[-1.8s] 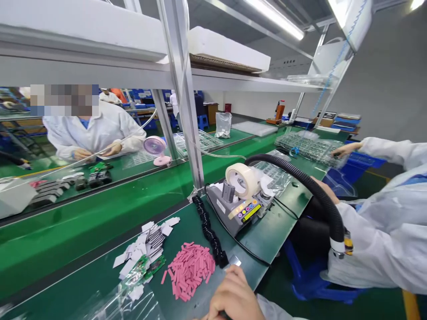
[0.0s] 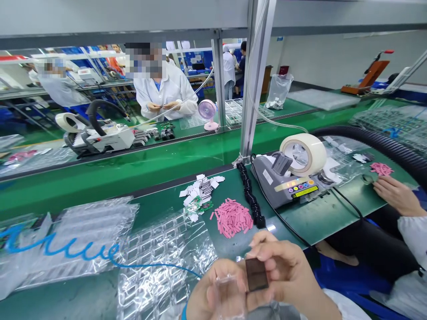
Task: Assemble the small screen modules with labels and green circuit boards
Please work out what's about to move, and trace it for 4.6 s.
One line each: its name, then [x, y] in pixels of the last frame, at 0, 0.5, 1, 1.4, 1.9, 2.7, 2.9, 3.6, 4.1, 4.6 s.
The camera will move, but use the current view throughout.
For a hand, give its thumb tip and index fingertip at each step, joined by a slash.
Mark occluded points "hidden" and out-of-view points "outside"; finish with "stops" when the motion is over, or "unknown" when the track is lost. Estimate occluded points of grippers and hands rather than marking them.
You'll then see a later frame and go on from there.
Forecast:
clear plastic screen frame: [230, 296] [247, 307] [262, 310] [261, 310] [211, 263] [235, 255] [235, 262] [231, 261] [196, 254] [213, 269]
small dark LCD screen: [256, 274] [256, 267] [261, 268] [260, 269] [230, 246] [272, 250] [251, 265] [233, 258] [195, 252] [213, 269]
left hand: [218, 288]/[247, 289] outside/[261, 302] outside/[275, 310] outside/[273, 305] [200, 251]/[222, 254] [234, 268]/[242, 247] [242, 273]/[232, 249] [236, 266]/[224, 255] [191, 247]/[202, 239] [204, 261]/[221, 250]
right hand: [270, 307]/[259, 263] [263, 258]/[265, 266] [264, 258]/[269, 268] [268, 259]/[269, 269] [252, 269]/[258, 282] [272, 268]/[271, 247] [256, 278]/[261, 260] [237, 269]/[244, 256] [235, 236]/[235, 236] [232, 235]/[232, 243]

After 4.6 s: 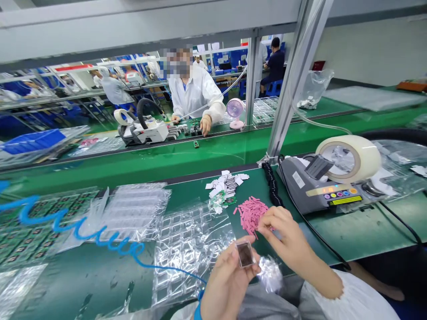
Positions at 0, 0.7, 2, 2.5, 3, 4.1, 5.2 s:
clear plastic screen frame: [245, 255] [257, 268] hidden [271, 286] [250, 271] [280, 277] [279, 280]
small dark LCD screen: [245, 255] [257, 268] hidden [271, 286] [250, 271] [280, 277] hidden
pink connector strip: [258, 228] hidden hidden [267, 271] [247, 256] [276, 263] hidden
white backlight panel: hidden hidden [271, 263] [282, 282] [266, 258] [312, 263] [287, 295]
left hand: [237, 245]/[251, 240] [251, 258]/[263, 268] unknown
right hand: [261, 228]/[260, 236] [254, 248]/[255, 257] [264, 255]/[259, 251] [280, 269]/[273, 269] [272, 261]/[277, 269] [322, 276]/[309, 261] [297, 315]/[283, 305]

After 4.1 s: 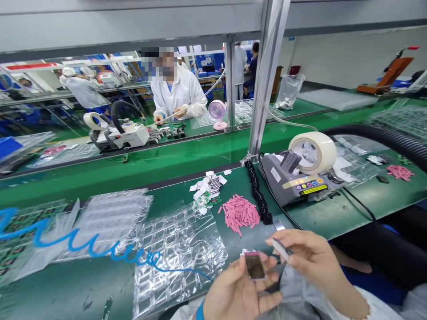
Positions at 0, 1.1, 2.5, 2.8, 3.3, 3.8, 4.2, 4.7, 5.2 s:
clear plastic screen frame: [255, 267] [252, 269] [280, 257] [276, 259] [262, 259] [226, 270] [192, 255] hidden hidden
small dark LCD screen: [255, 267] hidden [280, 257] [276, 259] [262, 259] [226, 270] [192, 255] hidden hidden
white backlight panel: [280, 249] [259, 281] [279, 267] [276, 271] [261, 270] [224, 280] hidden hidden hidden
small green circuit board: [216, 202] [216, 202] [216, 202] [216, 202] [216, 202] [216, 202] [214, 202] [207, 262] [224, 278]
left hand: [245, 255]/[262, 258] [252, 268]/[260, 277] [280, 246]/[278, 257] [272, 248]/[273, 258] [255, 248]/[256, 265] [220, 261]/[219, 273] [188, 251]/[190, 256] [214, 267]/[200, 231] [238, 287]/[187, 231]
right hand: [288, 259]/[278, 248] [265, 298]/[255, 292] [313, 190]/[306, 192] [324, 231]/[329, 244] [267, 253]/[274, 267] [218, 242]/[229, 252] [210, 203]/[212, 198] [224, 268]/[213, 257] [254, 278]/[236, 274]

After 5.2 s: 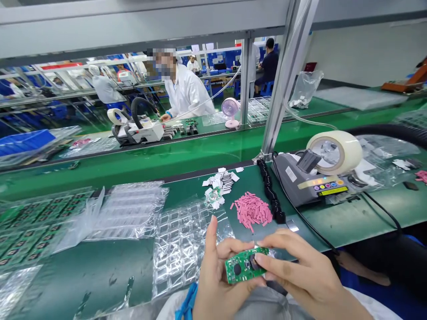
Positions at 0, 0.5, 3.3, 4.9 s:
small green circuit board: [246, 265] [249, 267] [189, 155] [189, 155]
left hand: [259, 275]/[211, 219] [269, 290]/[226, 222] [197, 204]/[196, 196] [302, 219]/[301, 223]
right hand: [275, 269]/[257, 263] [262, 272]/[256, 278] [265, 241]/[259, 245] [295, 228]/[298, 226]

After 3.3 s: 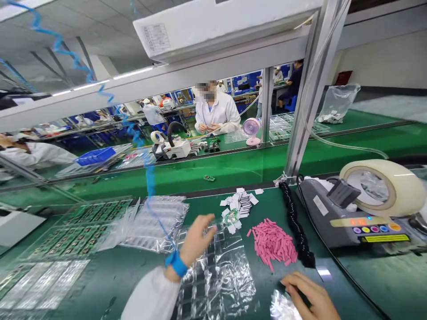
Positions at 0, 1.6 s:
left hand: [215, 225]/[214, 216] [337, 271]/[337, 275]
right hand: [288, 286]/[281, 289] [330, 275]/[334, 274]

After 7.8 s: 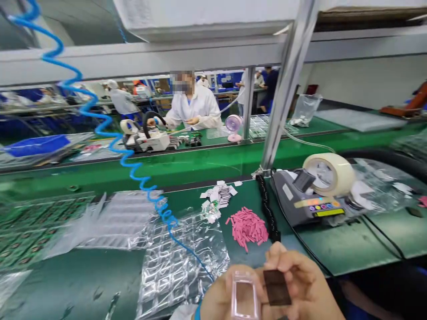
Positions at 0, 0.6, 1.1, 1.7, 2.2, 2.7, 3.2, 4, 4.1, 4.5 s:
clear plastic screen frame: [244, 296] [270, 309] [278, 313] [277, 307] [279, 312] [273, 311] [267, 302] [274, 310] [275, 311] [275, 314]
small dark LCD screen: [277, 287] [282, 282] [279, 276] [279, 274] [279, 276] [275, 274] [272, 274] [274, 282] hidden hidden
left hand: [237, 277]/[265, 291] outside/[285, 317] outside/[286, 305] outside/[290, 307] outside/[291, 305] outside/[286, 304] [261, 312]/[278, 296] [268, 314]/[291, 314] [269, 314]/[292, 314] outside
right hand: outside/[283, 273] [288, 270]/[292, 279] [283, 266]/[290, 280] [286, 266]/[288, 279] [287, 269]/[288, 282] [282, 270]/[284, 283] [280, 267]/[277, 264] [287, 275]/[286, 296] [287, 276]/[287, 297] [292, 275]/[286, 296]

